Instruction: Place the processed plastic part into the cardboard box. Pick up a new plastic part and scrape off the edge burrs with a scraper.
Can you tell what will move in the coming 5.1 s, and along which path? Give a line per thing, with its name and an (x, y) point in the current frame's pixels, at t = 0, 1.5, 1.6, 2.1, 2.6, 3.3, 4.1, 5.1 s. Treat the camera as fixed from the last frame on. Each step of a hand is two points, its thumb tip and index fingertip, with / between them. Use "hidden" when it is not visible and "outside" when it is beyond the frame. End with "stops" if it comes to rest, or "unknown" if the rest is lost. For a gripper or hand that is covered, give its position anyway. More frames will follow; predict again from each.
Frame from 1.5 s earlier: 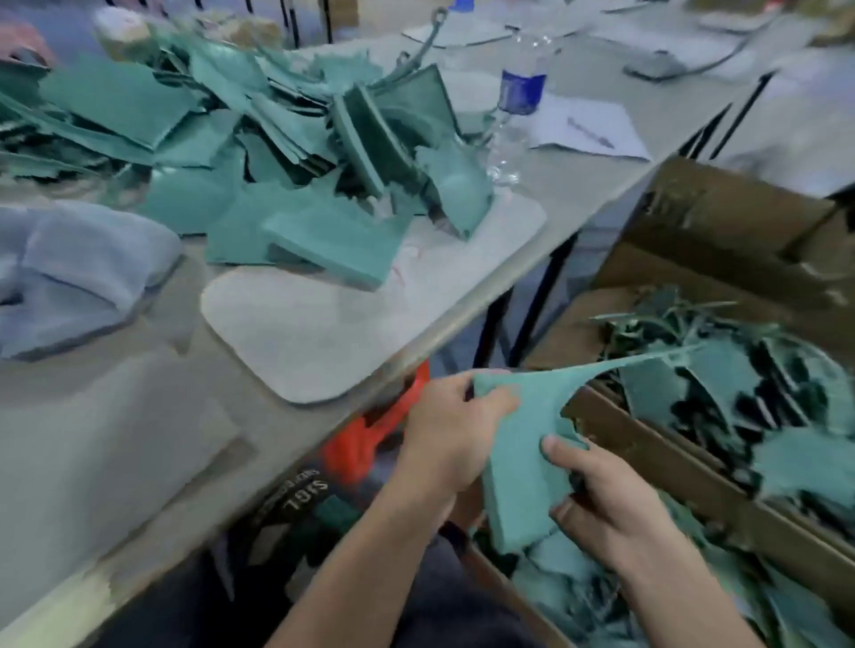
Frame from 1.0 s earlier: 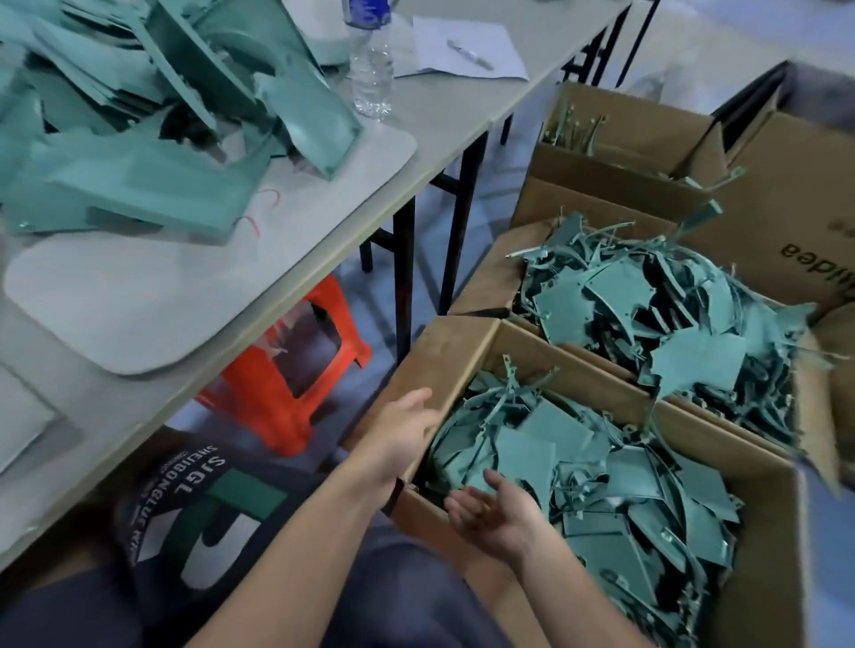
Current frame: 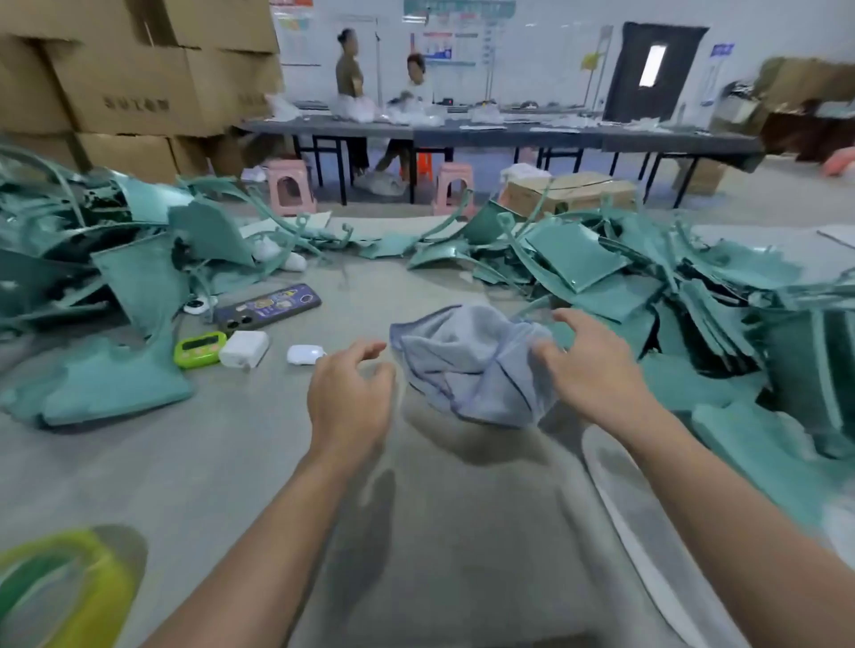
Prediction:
grey-blue cloth: (474, 363) (447, 382) (447, 382) (451, 382) (433, 406) (476, 311) (536, 320) (536, 320)
teal plastic part with thin arm: (681, 383) (600, 316) (599, 314) (514, 304) (407, 292) (329, 336) (365, 341) (359, 353)
yellow-handled scraper: hidden hidden hidden hidden hidden (427, 374) hidden (437, 341)
left hand: (387, 362)/(387, 347) (364, 356)/(356, 326) (364, 356)/(356, 325) (398, 373)/(396, 329) (378, 332)/(358, 309) (293, 338)/(285, 327) (360, 342)/(369, 328) (331, 382)/(357, 342)
right hand: (545, 343)/(548, 323) (555, 348)/(547, 325) (554, 341)/(532, 305) (546, 214)/(524, 210) (425, 303)/(424, 291) (525, 269)/(517, 273) (400, 357)/(395, 362) (450, 357)/(453, 358)

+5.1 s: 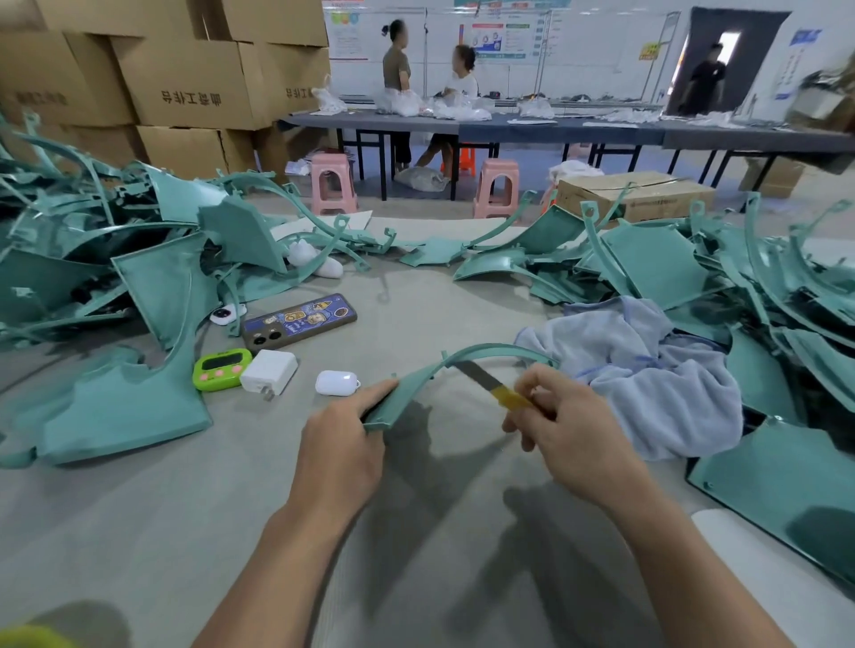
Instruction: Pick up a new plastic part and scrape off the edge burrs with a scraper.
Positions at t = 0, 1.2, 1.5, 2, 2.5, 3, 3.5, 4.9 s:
teal plastic part with thin arm: (401, 397) (384, 392) (387, 381) (382, 412) (399, 419) (404, 426) (398, 422) (390, 407)
yellow-handled scraper: (500, 390) (512, 367) (541, 357) (509, 370) (490, 391) (573, 362) (495, 423) (482, 387)
left hand: (365, 424)/(398, 377) (361, 408)/(391, 359) (360, 409)/(383, 366) (369, 413)/(373, 399) (380, 424)/(391, 403) (385, 427)/(396, 405) (380, 424)/(395, 404) (380, 413)/(385, 400)
right hand: (512, 408)/(518, 412) (515, 389)/(511, 410) (540, 381)/(532, 405) (523, 384)/(535, 411) (516, 401)/(525, 420) (590, 374)/(584, 398) (515, 423)/(500, 428) (499, 406)/(488, 416)

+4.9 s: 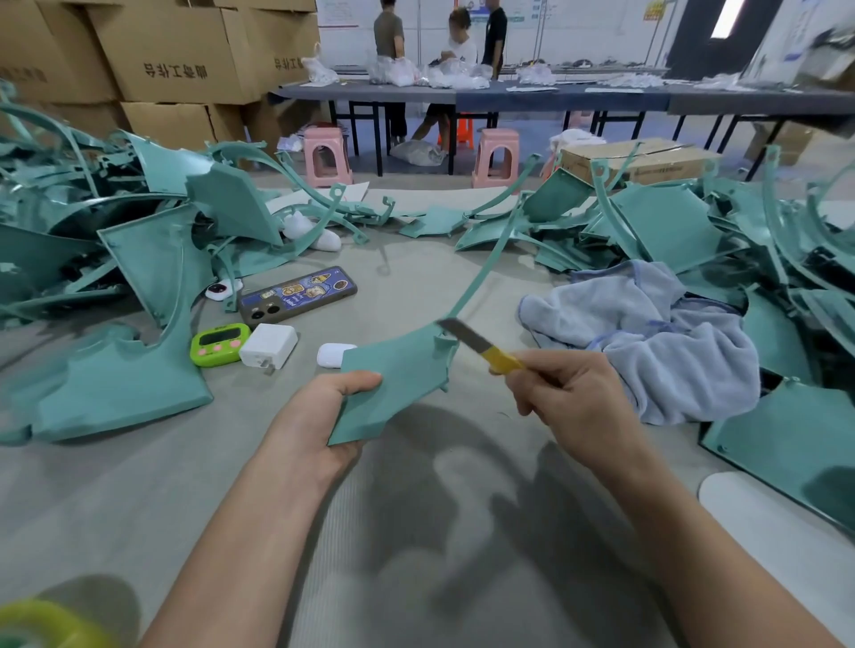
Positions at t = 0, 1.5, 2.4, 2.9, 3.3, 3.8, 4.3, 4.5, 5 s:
teal plastic part with thin arm: (394, 377) (461, 446) (429, 373) (417, 347) (416, 349) (411, 346) (415, 348) stops
yellow-handled scraper: (490, 353) (496, 347) (529, 338) (518, 340) (511, 338) (513, 334) (511, 350) (529, 341) (521, 329)
left hand: (383, 383)/(389, 370) (413, 383)/(432, 380) (381, 381)/(399, 371) (360, 366)/(356, 359) (360, 366)/(363, 359) (346, 369)/(322, 357) (351, 372)/(334, 360) (353, 372)/(334, 362) (355, 353)/(342, 336)
right hand: (508, 373)/(496, 382) (494, 381)/(478, 376) (543, 371)/(543, 389) (529, 370)/(524, 390) (518, 375)/(521, 394) (518, 360)/(513, 379) (523, 381)/(526, 398) (535, 374)/(539, 391) (527, 350)/(520, 379)

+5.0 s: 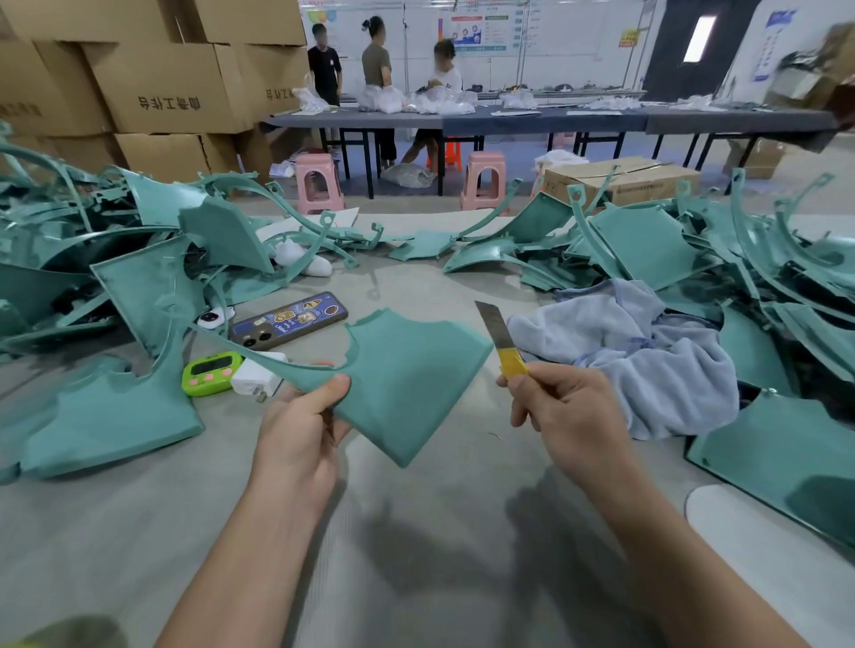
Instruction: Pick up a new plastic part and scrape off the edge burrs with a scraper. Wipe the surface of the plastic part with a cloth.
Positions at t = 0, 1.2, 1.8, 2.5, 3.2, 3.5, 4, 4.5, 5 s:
grey-blue cloth: (631, 354) (631, 354) (631, 354) (631, 354) (518, 340) (514, 404) (509, 388) (567, 358) (536, 421)
teal plastic part with thin arm: (407, 377) (398, 372) (390, 403) (426, 375) (381, 359) (380, 362) (381, 388) (411, 355) (430, 384)
yellow-handled scraper: (506, 351) (504, 350) (499, 419) (499, 419) (499, 419) (499, 419) (499, 419) (499, 419) hidden
left hand: (347, 379)/(333, 364) (354, 386)/(362, 375) (346, 382)/(346, 361) (416, 400)/(426, 370) (391, 415)/(392, 356) (409, 428)/(421, 388) (408, 437)/(427, 367) (400, 431)/(418, 343) (417, 417)/(458, 395)
right hand: (513, 372)/(508, 400) (495, 384)/(493, 401) (527, 382)/(545, 430) (457, 429)/(456, 434) (524, 327)/(507, 329) (398, 342)/(403, 343) (404, 350)/(386, 318) (572, 265)/(554, 270) (490, 366)/(489, 362)

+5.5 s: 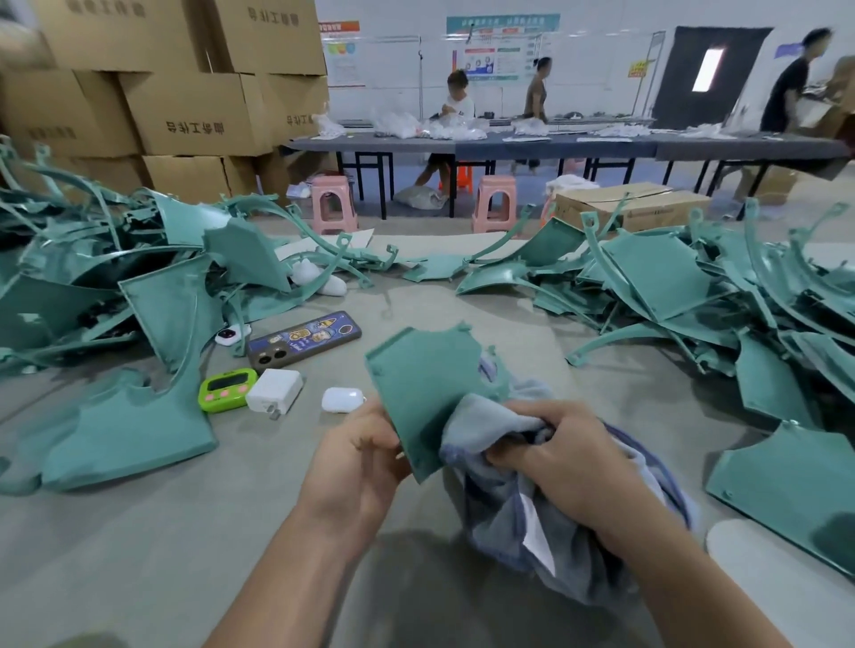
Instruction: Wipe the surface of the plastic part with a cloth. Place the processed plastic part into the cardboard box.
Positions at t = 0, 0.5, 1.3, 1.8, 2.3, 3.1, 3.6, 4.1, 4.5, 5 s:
grey-blue cloth: (554, 501) (550, 468) (545, 453) (548, 410) (569, 413) (631, 445) stops
teal plastic part with thin arm: (425, 387) (413, 375) (373, 403) (359, 426) (346, 409) (471, 426) (457, 430) outside hidden hidden
left hand: (408, 454)/(436, 394) (426, 395)/(448, 400) (381, 457)/(387, 419) (329, 462)/(334, 430) (322, 459)/(338, 386) (451, 418)/(438, 379) (377, 410)/(386, 443) outside unknown
right hand: (493, 448)/(479, 433) (434, 427)/(454, 445) (433, 430)/(411, 419) (513, 355)/(512, 362) (561, 361)/(563, 368) (484, 428)/(471, 419) (477, 427)/(457, 422) outside unknown

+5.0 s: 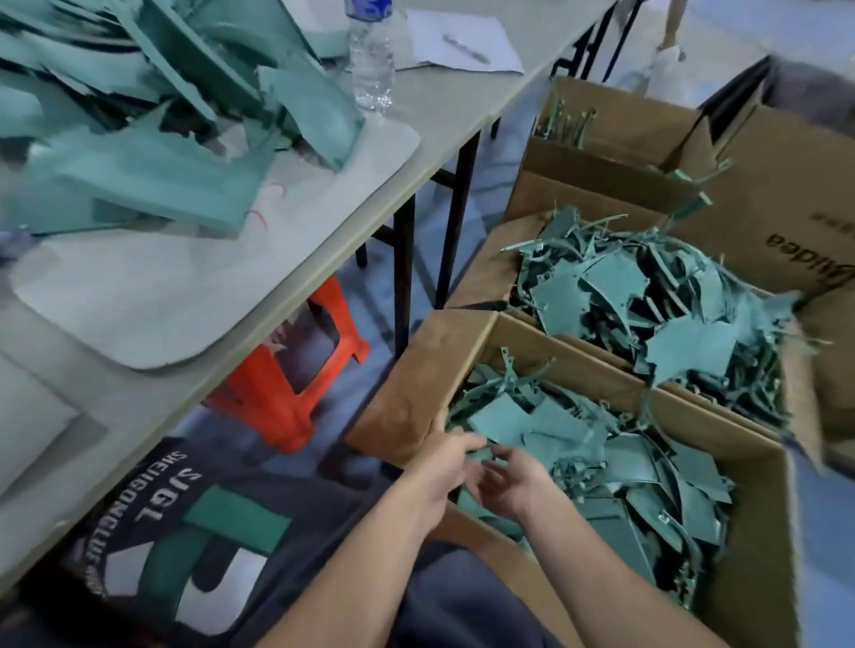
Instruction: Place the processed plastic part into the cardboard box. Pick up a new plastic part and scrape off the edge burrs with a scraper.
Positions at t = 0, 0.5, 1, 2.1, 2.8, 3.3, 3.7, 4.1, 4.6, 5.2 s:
left hand: (480, 441)/(443, 404) (364, 276)/(359, 266) outside outside outside outside outside outside outside outside
right hand: (485, 446)/(474, 453) (353, 288)/(322, 289) outside outside/(74, 23) outside outside outside outside outside outside

